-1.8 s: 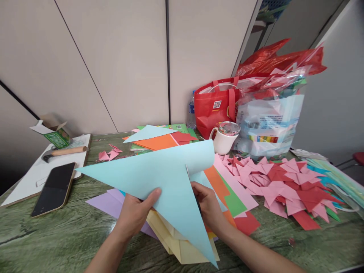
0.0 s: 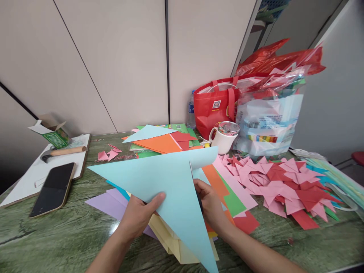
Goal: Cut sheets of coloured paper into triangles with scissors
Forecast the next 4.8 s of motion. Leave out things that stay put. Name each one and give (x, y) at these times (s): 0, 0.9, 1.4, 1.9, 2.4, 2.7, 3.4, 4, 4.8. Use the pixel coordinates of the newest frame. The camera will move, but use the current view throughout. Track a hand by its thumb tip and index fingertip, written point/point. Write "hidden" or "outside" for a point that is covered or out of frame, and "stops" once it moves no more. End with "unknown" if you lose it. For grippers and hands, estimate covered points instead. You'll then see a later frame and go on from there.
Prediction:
light blue folded paper sheet: (165, 186) (170, 191) (170, 190) (171, 189) (171, 192) (175, 196) (174, 196) (148, 152) (149, 132)
black-handled scissors: (195, 182) (198, 183) (199, 186) (200, 190) (199, 187) (201, 187) (201, 188) (189, 188) (185, 189)
pale yellow folded paper sheet: (167, 232) (167, 232) (167, 232) (167, 232) (167, 232) (167, 232) (167, 232) (167, 232) (166, 199)
left hand: (162, 192)/(157, 177) (165, 195)/(160, 179) (165, 196)/(161, 180) (159, 190)/(161, 180) (158, 188)/(152, 172) (161, 189)/(155, 172) (160, 189)/(156, 173) (143, 154)/(142, 153) (143, 194)/(158, 170)
right hand: (183, 197)/(183, 189) (186, 194)/(185, 182) (187, 193)/(185, 185) (190, 193)/(186, 186) (187, 194)/(186, 187) (189, 193)/(187, 182) (190, 193)/(189, 185) (187, 188)/(186, 180) (189, 192)/(181, 188)

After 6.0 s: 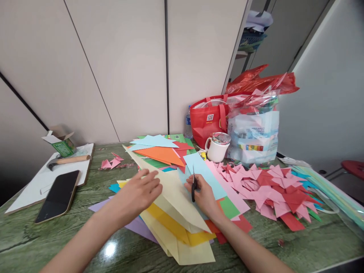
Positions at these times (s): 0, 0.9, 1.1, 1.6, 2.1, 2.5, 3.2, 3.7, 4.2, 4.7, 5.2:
black-handled scissors: (194, 186) (196, 183) (202, 181) (207, 179) (200, 185) (200, 186) (184, 200) (185, 198) stops
pale yellow folded paper sheet: (171, 196) (166, 189) (159, 155) (168, 144) (174, 159) (168, 154) (176, 147) (173, 145) stops
left hand: (155, 191)/(163, 191) (155, 184)/(157, 177) (155, 172)/(154, 162) (168, 167)/(167, 168) (182, 178)/(184, 176) (177, 174)/(176, 177) (175, 169)/(171, 166) (176, 170)/(174, 171) (176, 171)/(174, 174) (176, 170)/(172, 169) (176, 170)/(173, 169)
right hand: (186, 184)/(190, 180) (186, 184)/(187, 178) (190, 182)/(190, 173) (197, 176)/(200, 172) (185, 185)/(194, 179) (184, 186)/(192, 179) (175, 215)/(171, 198) (177, 208)/(172, 196) (176, 208)/(173, 196) stops

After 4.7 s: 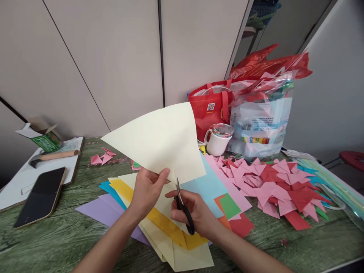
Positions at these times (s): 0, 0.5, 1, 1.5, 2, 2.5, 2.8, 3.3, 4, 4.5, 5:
pale yellow folded paper sheet: (163, 140) (163, 140) (164, 140) (163, 140) (164, 140) (170, 146) (170, 145) (171, 145) (164, 145) (157, 145) (153, 143)
left hand: (171, 170)/(167, 168) (171, 170)/(167, 168) (170, 170)/(166, 170) (171, 170)/(167, 173) (171, 171)/(168, 177) (176, 174)/(172, 180) (176, 175)/(171, 186) (176, 175)/(168, 188) (171, 170)/(172, 161) (175, 175)/(176, 172) (175, 176)/(177, 175)
right hand: (169, 216)/(167, 200) (170, 214)/(168, 201) (170, 210)/(169, 202) (170, 208)/(170, 203) (170, 208)/(171, 205) (172, 209)/(175, 198) (172, 209)/(175, 199) (172, 207)/(176, 201) (172, 207)/(176, 202) (172, 217)/(175, 202) (173, 207)/(176, 200)

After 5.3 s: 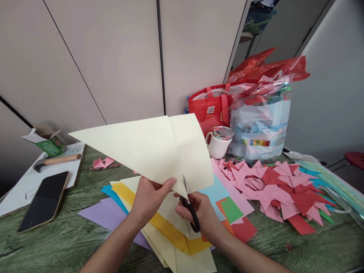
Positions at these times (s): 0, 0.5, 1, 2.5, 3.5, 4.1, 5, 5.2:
pale yellow folded paper sheet: (157, 149) (156, 149) (156, 148) (157, 150) (164, 153) stops
left hand: (177, 180)/(178, 183) (177, 180)/(177, 180) (177, 180)/(178, 175) (168, 176)/(168, 164) (176, 181)/(174, 172) (176, 182)/(176, 173) (178, 183)/(179, 174) (178, 183)/(179, 175)
right hand: (174, 208)/(176, 200) (175, 206)/(176, 201) (175, 204)/(178, 203) (175, 213)/(173, 188) (176, 213)/(183, 198) stops

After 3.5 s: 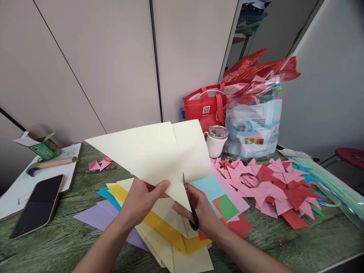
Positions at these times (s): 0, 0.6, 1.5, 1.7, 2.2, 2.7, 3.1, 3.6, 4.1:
black-handled scissors: (189, 201) (189, 200) (190, 199) (190, 199) (192, 205) (191, 205) (191, 199) (191, 199) (190, 192)
pale yellow folded paper sheet: (159, 154) (159, 154) (160, 155) (160, 155) (161, 155) (150, 154) (152, 156) stops
left hand: (171, 181)/(170, 172) (172, 182)/(172, 173) (174, 183)/(174, 174) (173, 183)/(175, 175) (173, 184)/(175, 177) (164, 175)/(163, 168) (167, 179)/(167, 176) (168, 179)/(168, 178) (168, 180)/(168, 181)
right hand: (172, 212)/(179, 198) (171, 208)/(177, 197) (172, 207)/(177, 198) (172, 206)/(177, 199) (173, 202)/(178, 200) (172, 206)/(177, 199) stops

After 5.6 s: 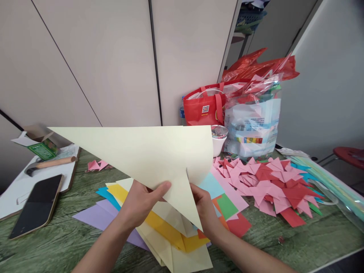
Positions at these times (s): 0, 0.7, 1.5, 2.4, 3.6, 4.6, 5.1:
black-handled scissors: (188, 179) (193, 208) (190, 180) (189, 177) (193, 177) (195, 190) (196, 197)
pale yellow folded paper sheet: (156, 158) (149, 163) (154, 166) (154, 166) (163, 170) stops
left hand: (171, 182)/(170, 174) (161, 174)/(156, 161) (165, 179)/(162, 165) (166, 181)/(162, 163) (170, 183)/(166, 166) (160, 173)/(159, 156) (159, 176)/(155, 158)
right hand: (174, 202)/(178, 199) (172, 207)/(179, 203) (174, 206)/(180, 193) (174, 206)/(184, 200) (176, 200)/(178, 188) (177, 196)/(177, 185) (179, 193)/(177, 185)

